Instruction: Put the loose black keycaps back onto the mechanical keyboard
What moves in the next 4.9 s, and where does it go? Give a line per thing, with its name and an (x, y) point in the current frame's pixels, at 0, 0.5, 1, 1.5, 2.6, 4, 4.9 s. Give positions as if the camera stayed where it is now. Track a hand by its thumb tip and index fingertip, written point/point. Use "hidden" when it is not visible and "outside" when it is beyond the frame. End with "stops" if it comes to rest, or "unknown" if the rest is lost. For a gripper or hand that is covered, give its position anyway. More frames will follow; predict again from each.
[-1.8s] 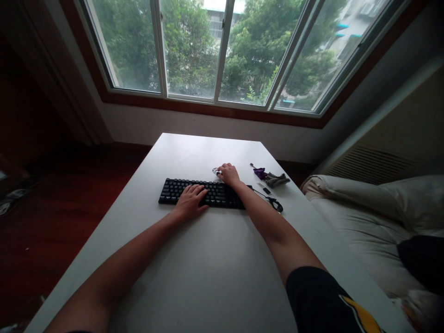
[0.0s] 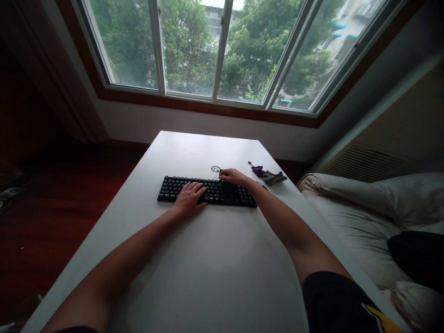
black keycap: hidden hidden (224, 172) (221, 174) (219, 179) (223, 180) (228, 180)
right hand: (221, 179)/(220, 179) (220, 181)/(225, 184) (224, 173)/(221, 170) (222, 176)/(220, 174) (219, 181)/(220, 179) (222, 180)/(226, 181) (230, 179)/(228, 177)

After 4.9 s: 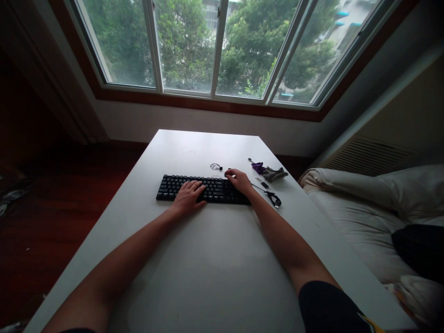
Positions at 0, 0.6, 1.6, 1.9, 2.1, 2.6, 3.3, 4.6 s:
black keycap: (221, 168) (221, 168) (221, 168) (221, 168) (221, 168) (221, 168) (221, 167) (231, 170)
right hand: (227, 176)/(225, 174) (227, 180)/(225, 179) (227, 180)/(225, 179) (226, 177)/(226, 179) (225, 178)/(226, 179) (224, 179)/(226, 180) (219, 169)/(221, 166) (232, 174)/(231, 167)

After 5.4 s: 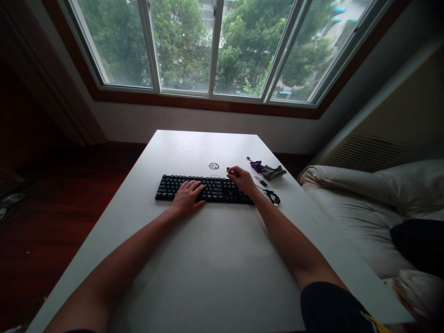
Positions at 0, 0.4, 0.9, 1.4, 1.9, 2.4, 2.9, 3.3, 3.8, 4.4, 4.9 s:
right hand: (228, 175)/(229, 173) (233, 173)/(232, 172) (237, 173)/(236, 170) (236, 171)/(238, 168) (235, 176)/(232, 173) (237, 175)/(233, 172) (236, 176)/(234, 173) (231, 180)/(228, 178) stops

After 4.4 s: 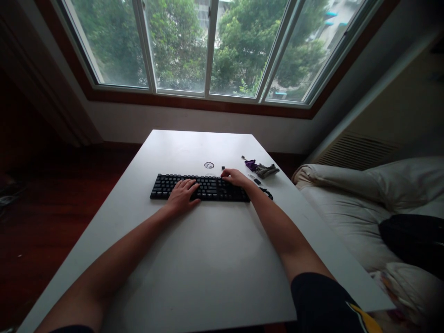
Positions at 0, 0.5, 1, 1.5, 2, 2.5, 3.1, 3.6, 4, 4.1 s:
black keycap: (223, 167) (223, 167) (223, 167) (223, 167) (223, 170) (226, 173) (225, 172) (228, 177) stops
right hand: (224, 179)/(222, 178) (223, 179)/(221, 179) (226, 170)/(224, 166) (224, 170)/(223, 168) (226, 173)/(223, 171) (229, 175)/(227, 173) (227, 174)/(226, 172) (229, 177)/(227, 177) stops

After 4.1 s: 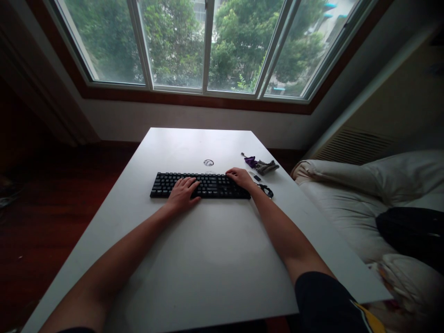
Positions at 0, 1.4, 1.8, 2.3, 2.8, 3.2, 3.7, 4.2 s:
right hand: (228, 175)/(226, 175) (228, 175)/(226, 175) (228, 176)/(225, 175) (226, 174)/(228, 175) (228, 175)/(230, 176) (234, 175)/(233, 176) (262, 182)/(264, 181) (267, 181)/(268, 181)

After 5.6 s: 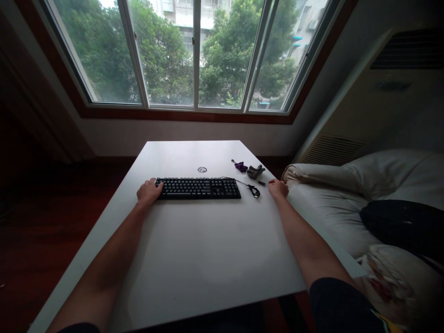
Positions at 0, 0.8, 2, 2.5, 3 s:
black mechanical keyboard: (197, 189) (201, 187) (222, 167) stops
left hand: (163, 184)/(156, 181) (165, 180)/(161, 183) (190, 164)/(188, 172) (193, 165)/(188, 168) (193, 171)/(188, 165)
right hand: (271, 184)/(268, 183) (239, 183)/(238, 190) (255, 159)/(255, 159) (251, 159)/(251, 159) (255, 164)/(254, 161)

